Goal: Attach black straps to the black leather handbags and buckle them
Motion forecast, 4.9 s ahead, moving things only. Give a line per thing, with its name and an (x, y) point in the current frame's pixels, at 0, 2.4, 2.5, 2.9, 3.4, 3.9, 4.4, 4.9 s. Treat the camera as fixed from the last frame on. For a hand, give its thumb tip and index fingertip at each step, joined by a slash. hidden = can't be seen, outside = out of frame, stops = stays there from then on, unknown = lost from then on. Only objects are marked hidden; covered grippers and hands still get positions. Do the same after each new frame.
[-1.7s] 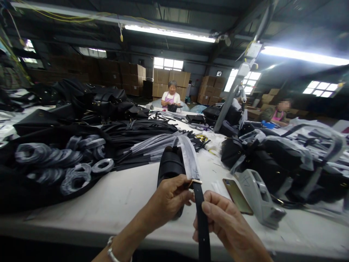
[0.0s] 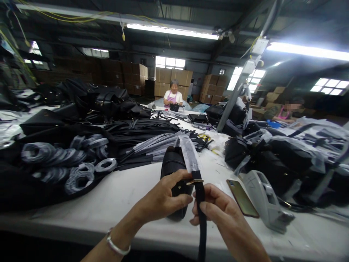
black leather handbag: (174, 178) (171, 190) (171, 190) (170, 176) (169, 174) stops
black strap with plastic wrap: (198, 182) (194, 175) (196, 176) (190, 173) (194, 171) (196, 171) (194, 172) (196, 174)
left hand: (192, 198)/(197, 177) (181, 147)/(182, 153) (183, 156)/(189, 162) (195, 190)/(191, 190) (193, 177)/(193, 185) (193, 173)/(196, 176) (191, 176)/(195, 179) (193, 177)/(195, 184)

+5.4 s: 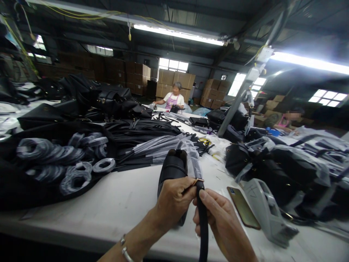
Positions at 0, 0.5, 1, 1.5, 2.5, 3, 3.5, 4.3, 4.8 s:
black leather handbag: (174, 178) (175, 180) (176, 180) (174, 184) (175, 188) (173, 187) (175, 187) (174, 180) (176, 187)
black strap with plastic wrap: (200, 183) (192, 183) (188, 178) (181, 171) (197, 166) (199, 169) (197, 171) (204, 184) (205, 183)
left hand: (196, 186)/(199, 195) (198, 195)/(198, 188) (192, 196)/(193, 194) (186, 182)/(187, 181) (192, 183)/(196, 174) (190, 187)/(196, 179) (187, 192)/(190, 181) (192, 200)/(185, 202) (156, 234)/(156, 242)
right hand: (201, 190)/(194, 205) (208, 176)/(203, 186) (192, 149)/(188, 155) (195, 154)/(189, 161) (225, 186)/(223, 183) (210, 172)/(211, 172) (196, 180)/(197, 181) (197, 165)/(195, 165) (205, 162)/(208, 161)

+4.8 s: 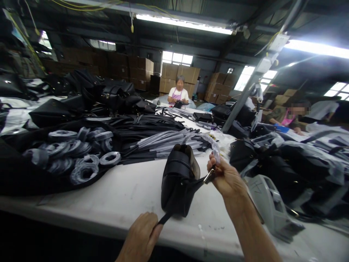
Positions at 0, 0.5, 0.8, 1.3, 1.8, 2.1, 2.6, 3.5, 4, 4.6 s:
black strap with plastic wrap: (208, 178) (210, 172) (202, 162) (194, 158) (197, 158) (201, 159) (198, 155) (198, 153) (198, 155) (196, 158)
left hand: (159, 223)/(160, 230) (193, 216)/(185, 181) (194, 178)/(196, 181) (193, 171)/(187, 173) (189, 179)/(193, 175) (186, 186)/(190, 177) (187, 184)/(189, 175) (187, 184)/(187, 177) (189, 185)/(189, 179) (190, 186)/(187, 177)
right hand: (209, 156)/(212, 156) (209, 148)/(212, 148) (211, 160)/(207, 156) (184, 186)/(193, 193) (188, 211)/(186, 211) (204, 179)/(204, 176) (196, 171)/(198, 170) (192, 170)/(194, 169) (192, 174)/(190, 175) (191, 179)/(191, 180)

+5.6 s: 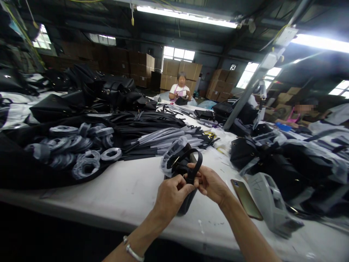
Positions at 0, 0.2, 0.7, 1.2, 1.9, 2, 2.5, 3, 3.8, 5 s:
black strap with plastic wrap: (193, 151) (196, 153) (200, 152) (206, 163) (198, 156) (195, 154) (200, 158) (198, 154) stops
left hand: (192, 184)/(183, 192) (192, 188)/(185, 195) (180, 200)/(173, 207) (176, 219)/(178, 216) (184, 198)/(184, 204) (186, 200)/(183, 206) (179, 185)/(185, 174) (182, 190)/(185, 180) (182, 180)/(182, 180) (184, 177)/(179, 177)
right hand: (193, 165)/(188, 166) (193, 162)/(191, 171) (198, 160)/(197, 164) (207, 157)/(197, 154) (197, 153)/(196, 157) (196, 152)/(194, 157) (193, 186)/(195, 178) (185, 174)/(190, 180) (189, 172)/(190, 178) (196, 170)/(190, 168)

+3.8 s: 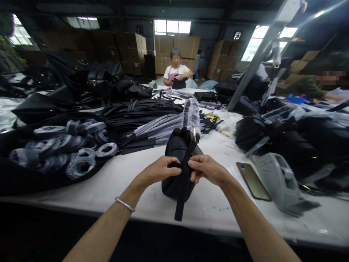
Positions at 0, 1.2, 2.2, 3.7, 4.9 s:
black leather handbag: (181, 167) (183, 167) (175, 176) (171, 167) (173, 175)
black strap with plastic wrap: (194, 142) (195, 142) (181, 169) (195, 162) (183, 161)
left hand: (181, 172)/(181, 171) (183, 169)/(177, 168) (175, 123)/(182, 127) (192, 189)/(201, 177) (167, 174)/(168, 169)
right hand: (187, 163)/(189, 168) (195, 160)/(189, 157) (184, 209)/(182, 207) (207, 172)/(204, 165) (176, 180)/(170, 165)

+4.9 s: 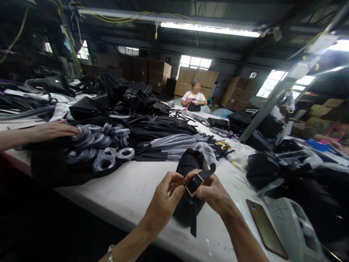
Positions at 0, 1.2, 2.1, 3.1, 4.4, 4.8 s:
black strap with plastic wrap: (201, 178) (197, 186) (203, 178) (207, 173) (187, 181) (184, 181)
left hand: (186, 186)/(186, 182) (175, 202)/(177, 204) (193, 204)/(193, 206) (197, 189)/(196, 195) (182, 208)/(176, 207) (178, 202)/(174, 205)
right hand: (195, 192)/(189, 179) (185, 217)/(179, 196) (204, 190)/(193, 179) (202, 190)/(195, 179) (180, 208)/(179, 205) (180, 203)/(179, 211)

